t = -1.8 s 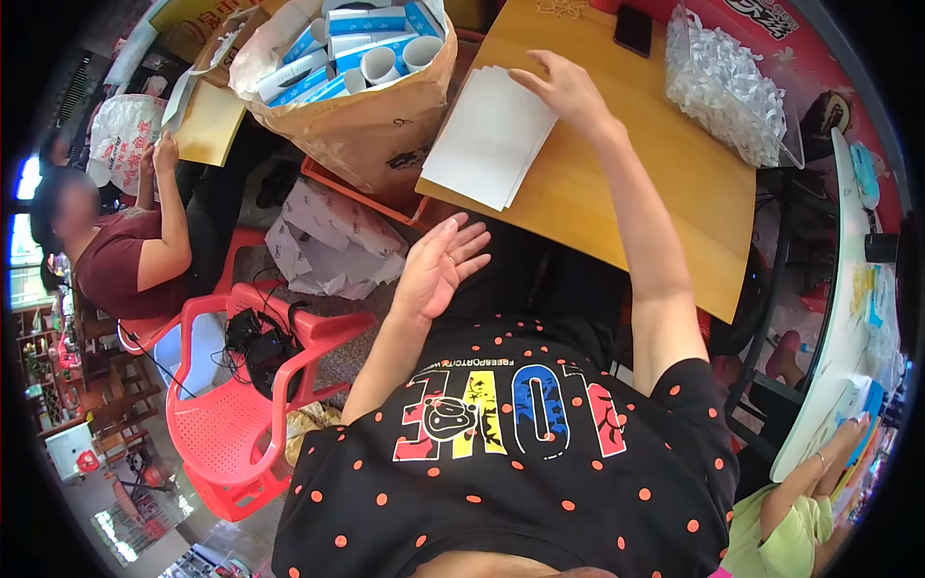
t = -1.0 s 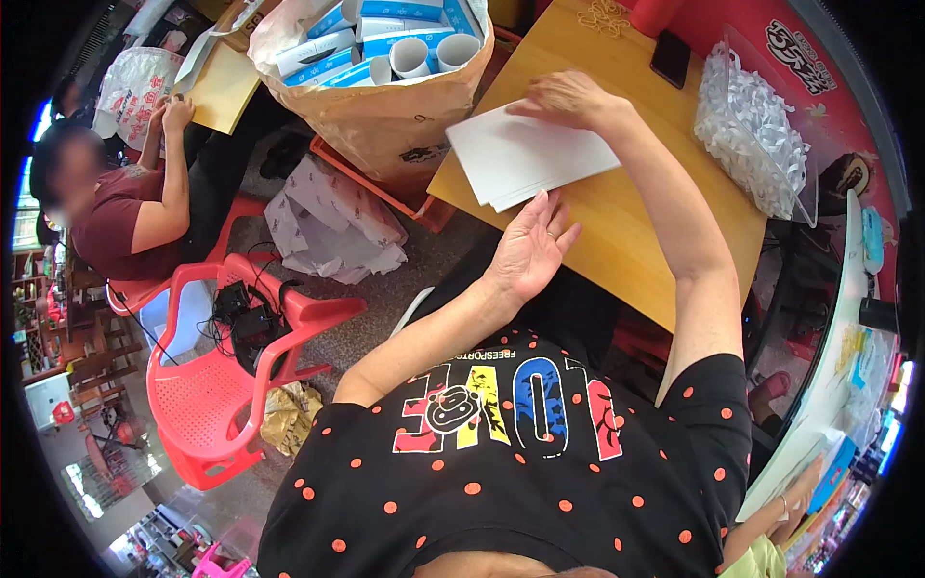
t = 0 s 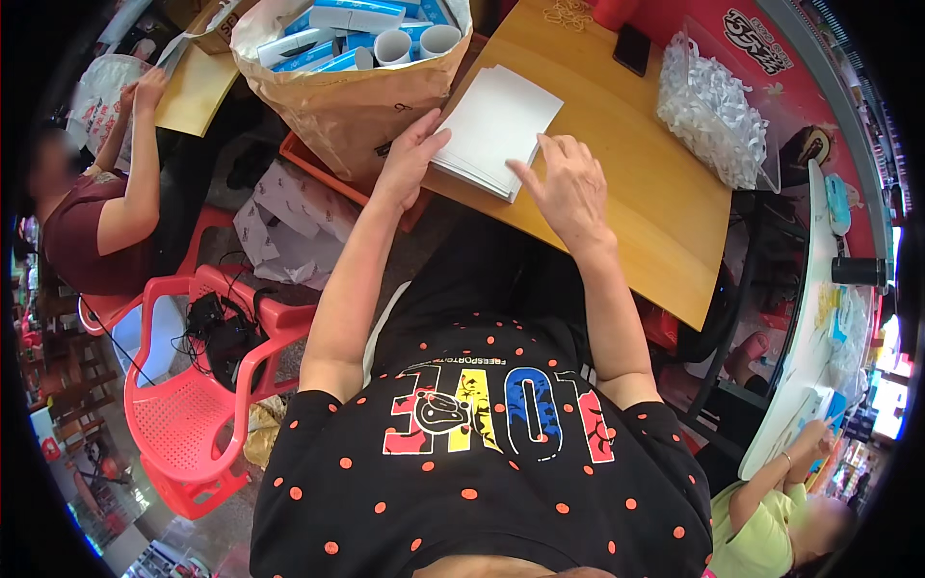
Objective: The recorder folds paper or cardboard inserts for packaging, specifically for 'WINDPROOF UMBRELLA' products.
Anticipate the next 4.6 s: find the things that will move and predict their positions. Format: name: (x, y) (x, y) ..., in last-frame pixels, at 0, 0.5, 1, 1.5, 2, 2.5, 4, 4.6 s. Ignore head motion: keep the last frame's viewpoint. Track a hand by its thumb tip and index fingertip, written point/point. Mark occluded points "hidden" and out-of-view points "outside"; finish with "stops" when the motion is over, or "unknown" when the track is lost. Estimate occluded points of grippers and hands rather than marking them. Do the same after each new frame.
printed umbrella paper sleeve: hidden hidden (497, 122) (471, 243) (521, 248) (533, 224) (551, 220) (538, 217)
left hand: (447, 133)/(443, 114) (430, 155)/(426, 133) (407, 157)/(398, 136) (445, 197)/(457, 171) (489, 268)/(511, 269) (445, 255)/(455, 240) (492, 238)/(510, 224) (507, 236)/(513, 226)
right hand: (515, 166)/(541, 149) (502, 188)/(503, 173) (504, 187)/(505, 176) (538, 296)/(535, 284) (567, 233)/(557, 229) (586, 224)/(582, 220) (598, 235)/(604, 230) (588, 221)/(591, 215)

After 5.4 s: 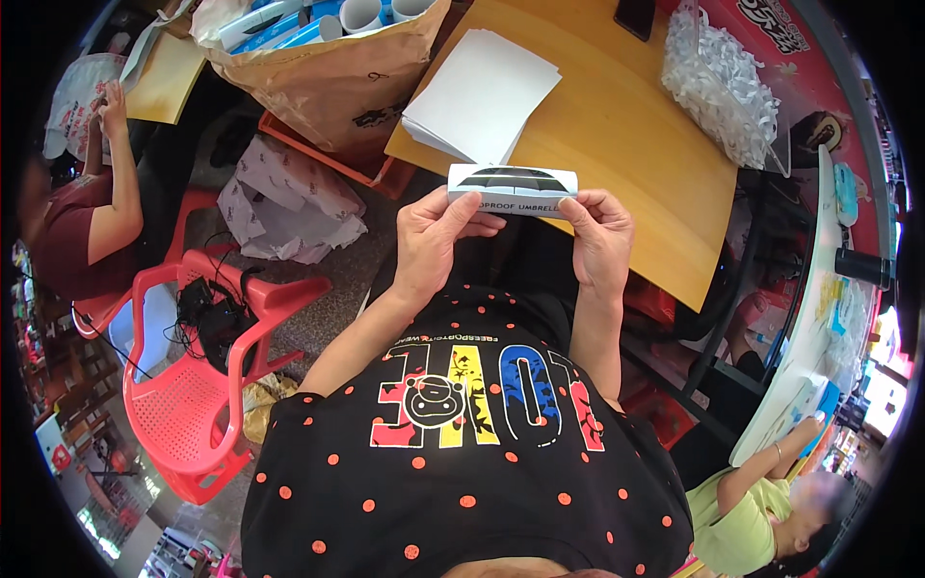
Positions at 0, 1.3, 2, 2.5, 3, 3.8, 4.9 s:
left hand: (473, 193)/(491, 188) (490, 209)/(500, 200) (486, 218)/(485, 212) (494, 216)/(486, 209) (483, 217)/(483, 204) (476, 226)/(481, 210) (476, 225)/(478, 212)
right hand: (565, 202)/(569, 196) (540, 201)/(541, 189) (558, 215)/(560, 211) (553, 212)/(554, 204) (553, 207)/(559, 202) (558, 211)/(557, 207) (558, 220)/(566, 206)

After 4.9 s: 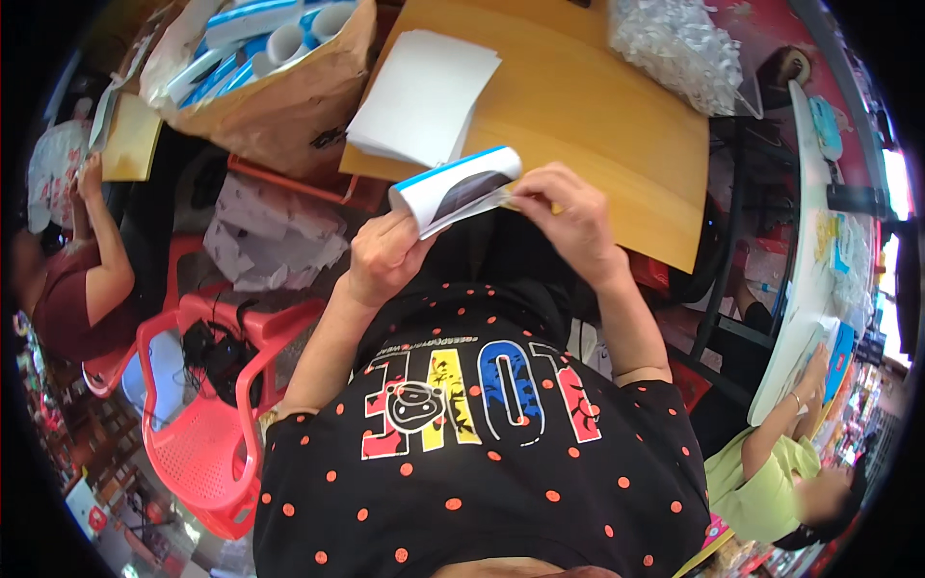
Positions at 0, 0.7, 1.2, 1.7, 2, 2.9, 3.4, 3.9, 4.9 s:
printed umbrella paper sleeve: (457, 189) (463, 175) (438, 148) (442, 167) (445, 168) (456, 164) (448, 168) (165, 53) (176, 55)
white adhesive backing strip: (488, 201) outside hidden hidden hidden hidden hidden hidden hidden
left hand: (435, 225)/(432, 213) (430, 196)/(442, 181) (393, 165)/(411, 158) (398, 178)/(415, 170) (403, 180)/(420, 174) (426, 178)/(432, 172) (396, 186)/(404, 193) (165, 81)/(151, 84) (357, 176)/(395, 169)
right hand: (514, 205)/(519, 189) (703, 0)/(715, 2) (512, 158)/(516, 152) (508, 159)/(510, 167) (488, 172)/(483, 166) (483, 167)/(483, 155) (497, 164)/(483, 176) (508, 163)/(489, 169) (462, 164)/(452, 148)

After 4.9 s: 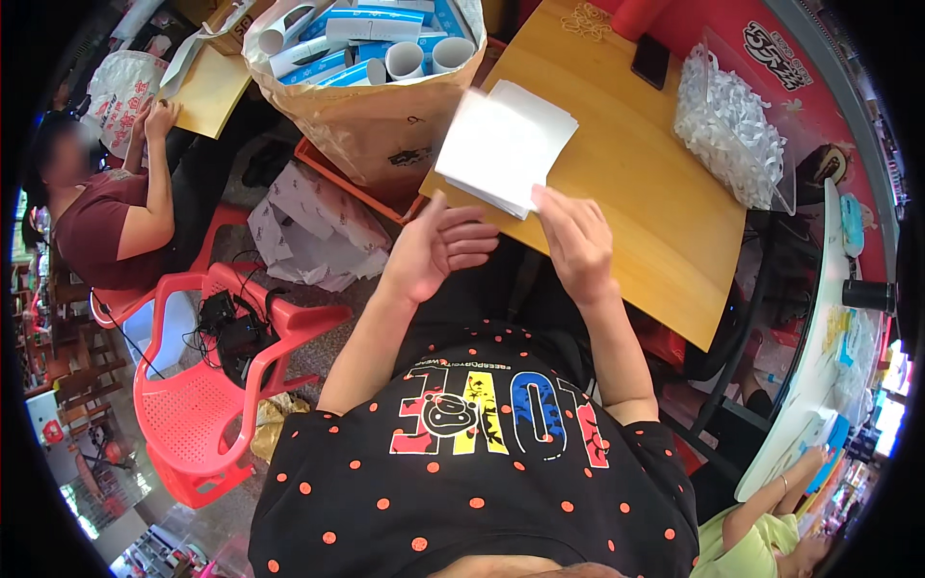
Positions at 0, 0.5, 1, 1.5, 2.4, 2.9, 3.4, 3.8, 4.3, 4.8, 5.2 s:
printed umbrella paper sleeve: (496, 147) (488, 250) (522, 254) (526, 237) (519, 239) (514, 242) (515, 244) (515, 242) (509, 241) (511, 242) (500, 234)
left hand: (444, 200)/(476, 204) (467, 219)/(477, 187) (485, 271)/(513, 271) (487, 257)/(498, 250) (488, 249)/(496, 249) (480, 243)/(495, 246) (484, 242)/(493, 253) (488, 250)/(496, 250) (481, 245)/(492, 247) (484, 245)/(496, 245) (477, 247)/(487, 241)
right hand: (539, 215)/(537, 200) (550, 304)/(552, 298) (570, 236)/(560, 234) (580, 244)/(579, 241) (567, 240)/(566, 235) (560, 241)/(559, 238) (543, 250)/(542, 245) (543, 247)/(542, 245) (537, 246)/(536, 246) (538, 244)/(535, 244) (550, 257)/(559, 234)

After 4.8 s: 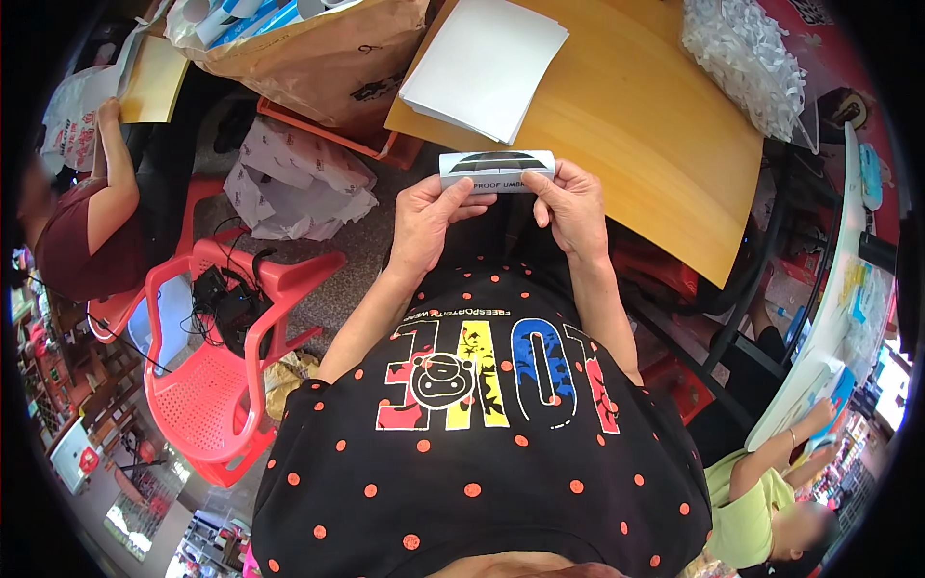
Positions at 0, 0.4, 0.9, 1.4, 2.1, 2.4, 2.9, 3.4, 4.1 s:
printed umbrella paper sleeve: (497, 172) (483, 165) (502, 159) (519, 147) (515, 148) (517, 152) (513, 159) stops
left hand: (465, 179)/(480, 176) (456, 183)/(468, 174) (487, 192)/(487, 180) (513, 182)/(504, 176) (500, 182)/(497, 168) (492, 189)/(494, 172) (494, 195)/(494, 184) (491, 197)/(491, 183) (492, 198)/(487, 189)
right hand: (529, 172)/(526, 172) (544, 187)/(553, 160) (562, 194)/(566, 183) (577, 173)/(581, 167) (573, 172)/(582, 171) (587, 167)/(583, 160) (569, 178)/(566, 177) stops

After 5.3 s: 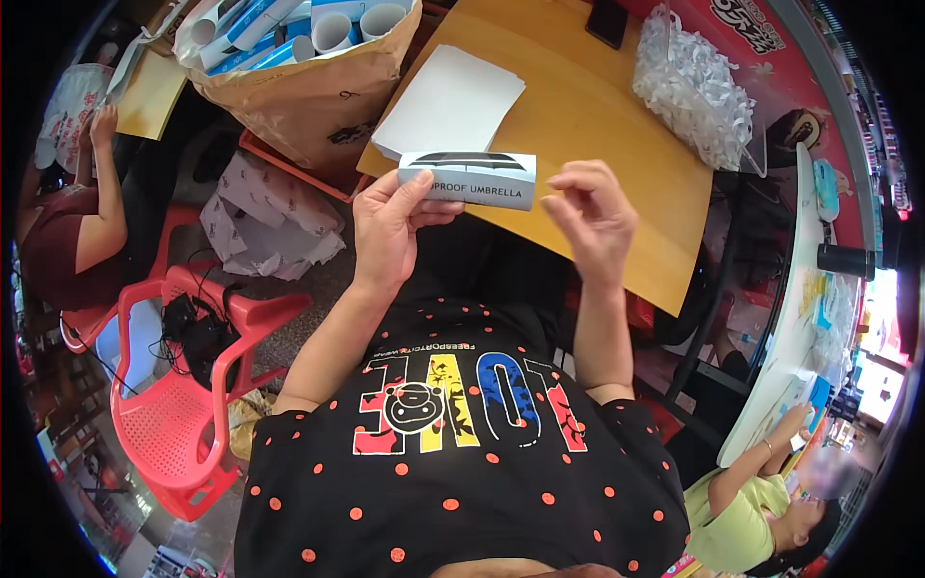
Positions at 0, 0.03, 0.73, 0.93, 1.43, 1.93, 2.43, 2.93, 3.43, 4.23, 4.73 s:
printed umbrella paper sleeve: (467, 179) (469, 180) (472, 189) (489, 194) (491, 186) (350, 55) hidden hidden hidden hidden hidden
printed umbrella paper sleeve: hidden hidden hidden hidden hidden hidden hidden (448, 108) (437, 149) (453, 231) (449, 213)
left hand: (423, 172)/(443, 171) (422, 172)/(444, 172) (434, 195)/(448, 190) (457, 198)/(472, 191) (482, 193)/(479, 186) (296, 95)/(314, 119) (389, 53)/(389, 30) (365, 230)/(372, 221) (354, 175)/(410, 196) (426, 257)/(458, 247) (412, 243)/(427, 232)
right hand: (561, 183)/(569, 178) (540, 198)/(549, 192) (525, 200)/(528, 182) (510, 198)/(519, 179) (516, 192)/(518, 183) (595, 195)/(568, 187) (524, 196)/(529, 176) (471, 183)/(468, 160) (485, 218)/(477, 194) (499, 206)/(492, 208) (503, 212)/(504, 208)

